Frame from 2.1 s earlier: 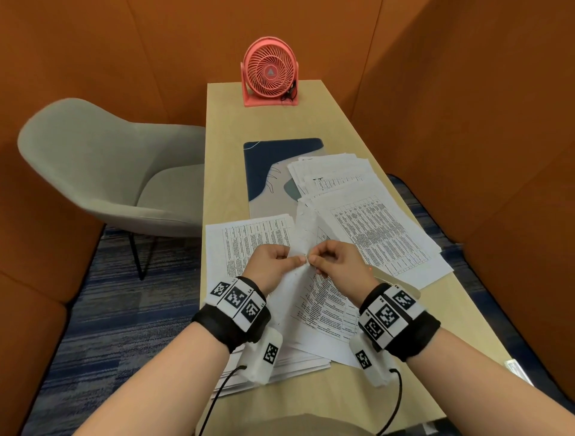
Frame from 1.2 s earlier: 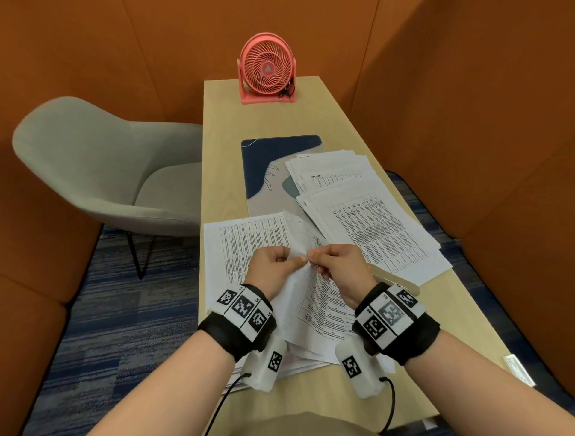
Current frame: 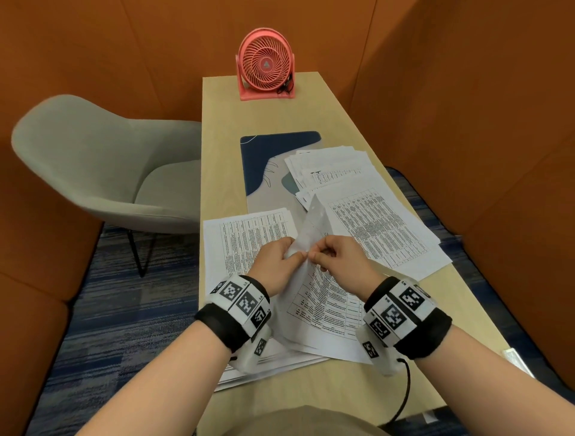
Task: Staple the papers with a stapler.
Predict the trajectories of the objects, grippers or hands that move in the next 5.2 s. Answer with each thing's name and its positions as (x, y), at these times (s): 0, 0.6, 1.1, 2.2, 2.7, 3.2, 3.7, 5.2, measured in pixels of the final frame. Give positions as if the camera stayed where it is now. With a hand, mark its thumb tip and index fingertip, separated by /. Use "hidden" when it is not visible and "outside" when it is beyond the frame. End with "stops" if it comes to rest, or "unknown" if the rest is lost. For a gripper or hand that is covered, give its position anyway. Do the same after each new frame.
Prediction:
left hand: (305, 250)/(300, 255) (307, 251)/(295, 261) (311, 257)/(302, 266) (316, 261)/(308, 269) (317, 260)/(315, 262) (308, 253)/(304, 258) (312, 251)/(304, 267) (313, 257)/(305, 269)
right hand: (307, 253)/(311, 256) (309, 251)/(317, 258) (313, 262)/(317, 268) (320, 267)/(322, 270) (318, 268)/(322, 270) (309, 265)/(311, 258) (309, 253)/(312, 253) (311, 261)/(317, 266)

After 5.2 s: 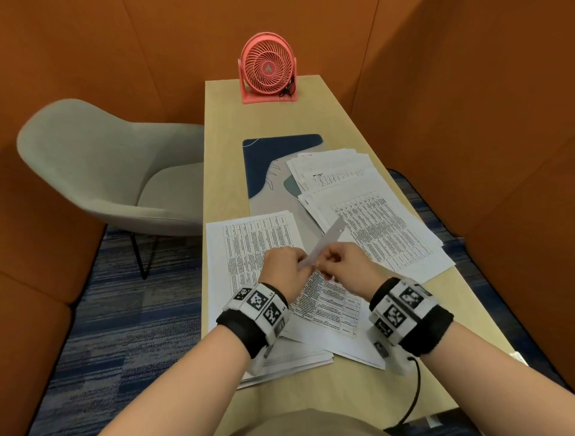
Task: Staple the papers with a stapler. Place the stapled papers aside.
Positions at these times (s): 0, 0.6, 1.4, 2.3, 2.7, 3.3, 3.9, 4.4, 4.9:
printed paper set with table: (327, 301) (325, 300) (323, 291) (330, 288) (329, 282) (315, 272) (304, 264) (302, 243) (306, 247)
beige stapler: (395, 276) (395, 276) (395, 276) (395, 276) (388, 277) (391, 243) hidden hidden hidden
left hand: (315, 259)/(308, 272) (314, 258)/(306, 270) (293, 249)/(291, 251) (303, 252)/(302, 250) (297, 250)/(295, 217) (273, 236)/(269, 233) (245, 242)/(208, 205) (287, 213)/(286, 219) (283, 216)/(277, 184)
right hand: (314, 264)/(319, 268) (316, 259)/(322, 264) (350, 264)/(351, 265) (564, 379)/(571, 399) (389, 266)/(394, 244) (389, 251)/(395, 250) (345, 233)/(346, 232) (326, 184)/(344, 140) (336, 173)/(330, 148)

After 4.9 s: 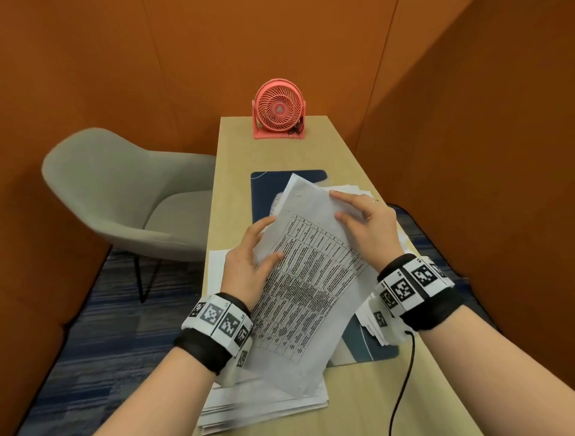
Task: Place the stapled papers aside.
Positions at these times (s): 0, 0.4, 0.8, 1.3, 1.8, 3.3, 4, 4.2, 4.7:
printed paper set with table: (304, 283) (302, 280) (288, 242) (278, 250) (270, 245) (277, 263) (283, 272) (285, 273) (290, 273)
left hand: (284, 251)/(279, 221) (276, 233)/(279, 235) (246, 213)/(222, 191) (233, 227)/(230, 217) (237, 228)/(230, 221) (234, 232)/(235, 226) (298, 211)/(293, 203) (293, 209)/(287, 207) (291, 204)/(290, 206)
right hand: (336, 213)/(330, 189) (326, 206)/(344, 170) (342, 209)/(341, 197) (312, 237)/(313, 224) (303, 233)/(306, 220) (340, 201)/(344, 205) (307, 206)/(312, 209) (308, 208)/(313, 209) (311, 211)/(323, 211)

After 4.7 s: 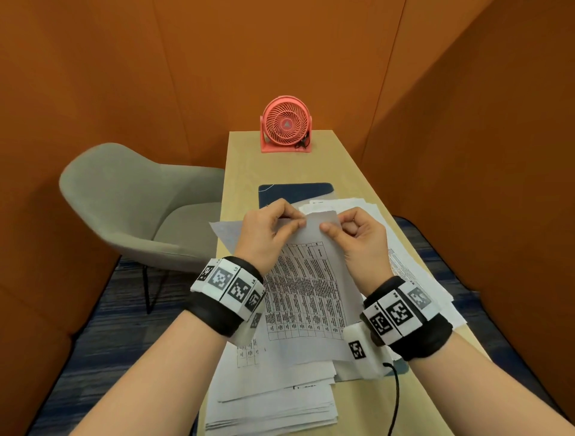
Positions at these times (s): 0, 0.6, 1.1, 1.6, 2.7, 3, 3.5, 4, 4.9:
printed paper set with table: (301, 286) (301, 288) (303, 284) (304, 280) (333, 326) (336, 329) (338, 323) (336, 329) (299, 330)
beige stapler: hidden hidden hidden hidden (411, 302) (405, 301) (410, 225) (368, 231) (367, 246)
left hand: (301, 219)/(300, 221) (306, 214)/(308, 211) (313, 208)/(315, 203) (287, 209)/(296, 195) (321, 254)/(320, 254) (328, 262)/(324, 264) (334, 258)/(331, 256) (337, 259)/(335, 256) (294, 255)/(293, 252)
right hand: (321, 225)/(332, 225) (323, 224)/(327, 214) (333, 211)/(341, 212) (344, 211)/(350, 211) (366, 308)/(363, 304) (402, 304)/(414, 313) (383, 238)/(401, 221) (352, 237)/(363, 228) (346, 240)/(354, 242)

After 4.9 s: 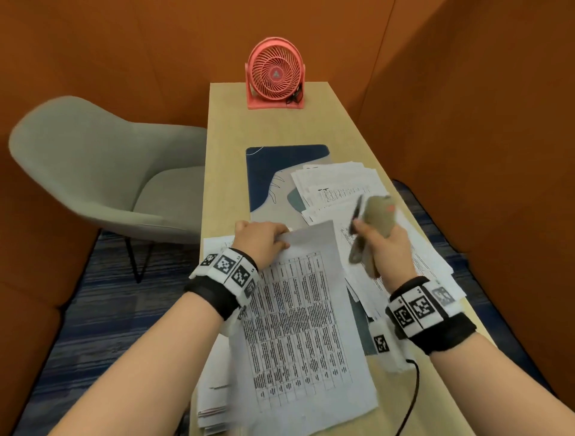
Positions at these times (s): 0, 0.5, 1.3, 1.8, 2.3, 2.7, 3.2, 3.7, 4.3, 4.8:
printed paper set with table: (296, 325) (269, 296) (249, 280) stops
beige stapler: (376, 227) (298, 271) (400, 251) (424, 263) (427, 251) (420, 236) (421, 232) (424, 235) (376, 253) (375, 266)
printed paper set with table: (368, 261) (368, 261) (368, 261) (384, 253) (385, 259) (382, 258) (392, 261) (394, 268) (391, 314) (386, 327)
left hand: (288, 235)/(288, 229) (232, 275)/(193, 263) (333, 258)/(332, 257) (351, 253)/(337, 253) (338, 258)/(335, 243) (331, 253)/(309, 225) (346, 207)/(345, 192) (353, 219)/(356, 220) (339, 244)/(347, 255) (337, 260)/(345, 268)
right hand: (350, 218)/(358, 219) (282, 276)/(296, 275) (380, 253)/(394, 262) (404, 266)/(420, 273) (408, 254)/(414, 258) (399, 237)/(401, 235) (397, 242)/(404, 232) (400, 244)/(408, 235) (352, 258)/(369, 253) (345, 271)/(361, 261)

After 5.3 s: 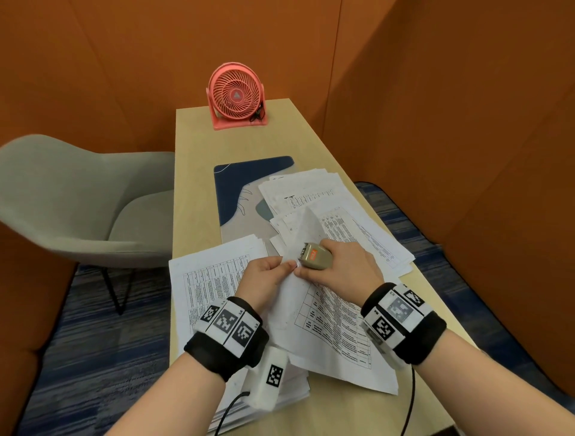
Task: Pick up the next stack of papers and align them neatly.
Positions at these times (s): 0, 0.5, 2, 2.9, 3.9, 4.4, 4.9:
beige stapler: (315, 257) (306, 273) (340, 274) (357, 312) (357, 312) (357, 312) (347, 310)
printed paper set with table: (329, 315) (327, 321) (320, 308) (307, 324) (326, 318) (334, 322) (319, 316)
left hand: (294, 262)/(301, 269) (291, 273)/(280, 285) (280, 274)/(284, 283) (277, 287)/(276, 297) (280, 282)/(277, 276) (287, 289)/(281, 273) (258, 296)/(256, 281)
right hand: (293, 268)/(319, 263) (288, 278)/(311, 272) (330, 288)/(338, 270) (280, 284)/(281, 278) (430, 290)/(416, 289) (554, 393)/(552, 391) (344, 302)/(344, 287)

